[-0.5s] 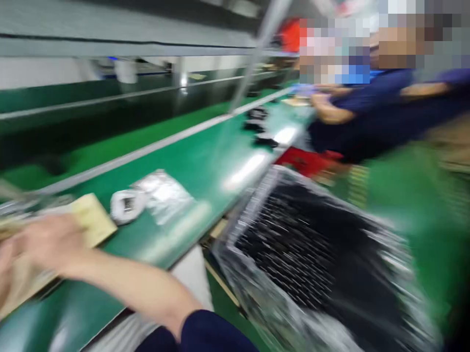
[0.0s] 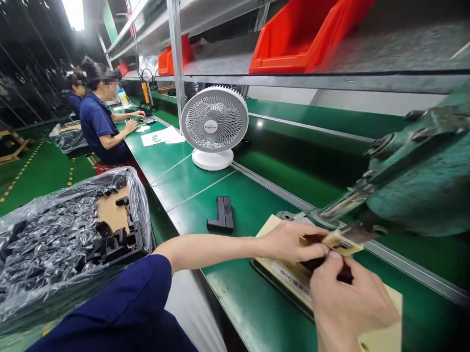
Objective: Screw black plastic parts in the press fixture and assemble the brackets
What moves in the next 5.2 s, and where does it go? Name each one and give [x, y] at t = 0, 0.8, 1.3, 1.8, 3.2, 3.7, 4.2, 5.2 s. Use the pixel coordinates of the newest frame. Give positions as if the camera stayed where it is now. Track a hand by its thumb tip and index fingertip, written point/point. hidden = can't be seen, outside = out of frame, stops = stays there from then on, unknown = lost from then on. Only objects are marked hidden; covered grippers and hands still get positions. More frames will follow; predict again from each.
left hand: [326, 248]/[337, 240] [324, 247]/[328, 245] [327, 253]/[322, 253] [333, 260]/[325, 248] [324, 254]/[318, 249] [324, 246]/[328, 239] [324, 245]/[329, 240] [341, 263]/[327, 244]
right hand: [336, 252]/[330, 255] [334, 253]/[327, 251] [339, 266]/[326, 262] [330, 260]/[324, 259] unknown

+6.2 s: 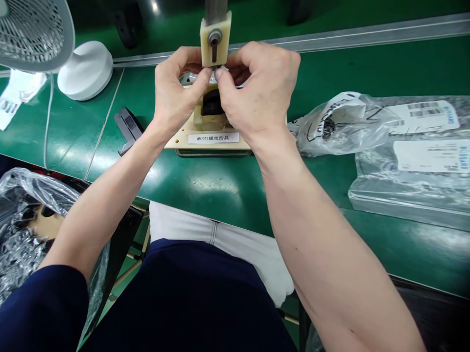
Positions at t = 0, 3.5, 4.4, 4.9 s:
left hand: [213, 67]/[212, 60] [213, 72]/[217, 79] [215, 74]/[222, 72] [223, 66]/[221, 74]
right hand: [219, 68]/[218, 78] [249, 80]/[240, 83] [222, 67]/[215, 82] [224, 68]/[213, 81]

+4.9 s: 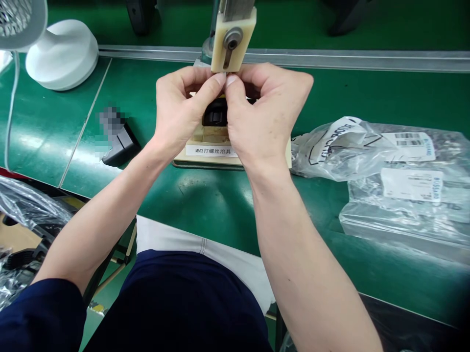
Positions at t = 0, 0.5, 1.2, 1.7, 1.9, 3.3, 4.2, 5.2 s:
black plastic parts bin: [350, 16] [350, 16] [350, 16] [350, 16] [350, 16] [350, 16] outside [423, 70]
left hand: [227, 72]/[226, 82] [234, 71]/[217, 67] [227, 79]/[221, 66] [224, 72]/[216, 69] [219, 71]/[220, 65] [228, 66]/[236, 63] [230, 78]/[220, 76] [223, 82]/[217, 82]
right hand: [229, 75]/[216, 89] [227, 71]/[223, 90] [228, 72]/[221, 95] [231, 67]/[219, 88] [232, 66]/[219, 86] [257, 73]/[243, 72] outside [460, 62]/[425, 44]

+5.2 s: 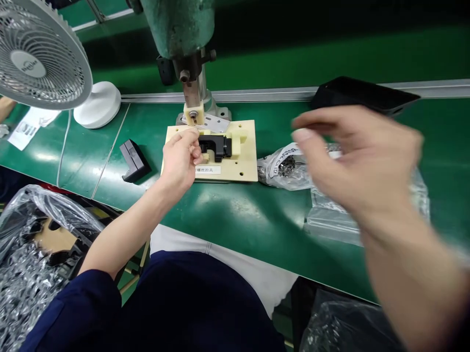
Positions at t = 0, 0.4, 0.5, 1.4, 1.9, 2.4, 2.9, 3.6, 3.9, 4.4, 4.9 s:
small metal screw: hidden [197, 129] [198, 128] [200, 127] [199, 134] [194, 160] [194, 162] [196, 145] [196, 139] [197, 130] [198, 131]
left hand: [198, 132]/[192, 135] [194, 128]/[195, 130] [198, 126]/[195, 123] [201, 126]/[199, 134] [197, 132]/[196, 140] [196, 155]/[198, 158] [195, 157]/[197, 162] [188, 163]/[193, 163] [193, 166]/[197, 167] [200, 125]/[199, 103] [207, 130]/[203, 119]
right hand: [300, 131]/[288, 120] [202, 128]/[195, 125] [199, 125]/[193, 124] [204, 126]/[197, 131] [206, 135]/[201, 138] [198, 161]/[192, 161] [197, 160]/[195, 164] [204, 213]/[212, 215] [211, 189]/[217, 201] [204, 130]/[198, 135] [204, 128]/[198, 134]

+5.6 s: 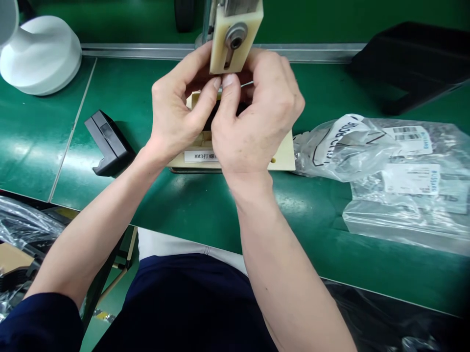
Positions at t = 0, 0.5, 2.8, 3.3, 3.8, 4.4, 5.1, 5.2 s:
black L-shaped plastic bracket: [109, 144] [109, 144] [109, 144] [109, 144] [110, 155] [111, 149] [149, 236] [161, 239]
black plastic housing with round knob: [220, 112] [220, 112] [220, 112] [220, 112] [220, 112] [245, 151] [297, 296] [284, 294]
left hand: [245, 72]/[230, 52] [236, 70]/[225, 50] [193, 111]/[196, 87] [85, 161]/[82, 142] [114, 175]/[113, 164] [90, 145]/[108, 124] [127, 223]/[166, 228] [136, 219]/[185, 235]

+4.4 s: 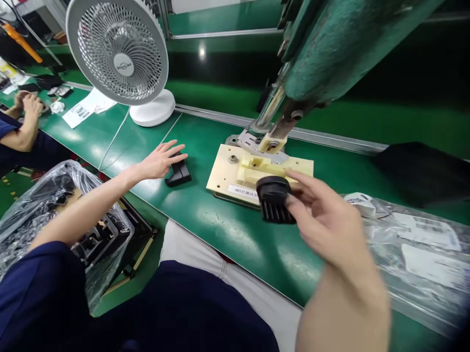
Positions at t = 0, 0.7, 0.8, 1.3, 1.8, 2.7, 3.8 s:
black L-shaped plastic bracket: [178, 170] [202, 231] [210, 235] [217, 249] [218, 252] [217, 269] [214, 262]
black plastic housing with round knob: [277, 199] [292, 287] [284, 282] [277, 300] [267, 297] [267, 281] [251, 308]
left hand: [170, 164]/[184, 155] [199, 216]/[210, 232] [205, 216]/[224, 241] [220, 245]/[231, 247] [225, 253]/[222, 242] [231, 254]/[228, 260] [227, 293]/[221, 265]
right hand: [279, 194]/[276, 175] [314, 269]/[282, 248] [318, 274]/[287, 251] [316, 303]/[296, 279] [294, 296]/[277, 274] [265, 311]/[247, 313] [229, 311]/[222, 274]

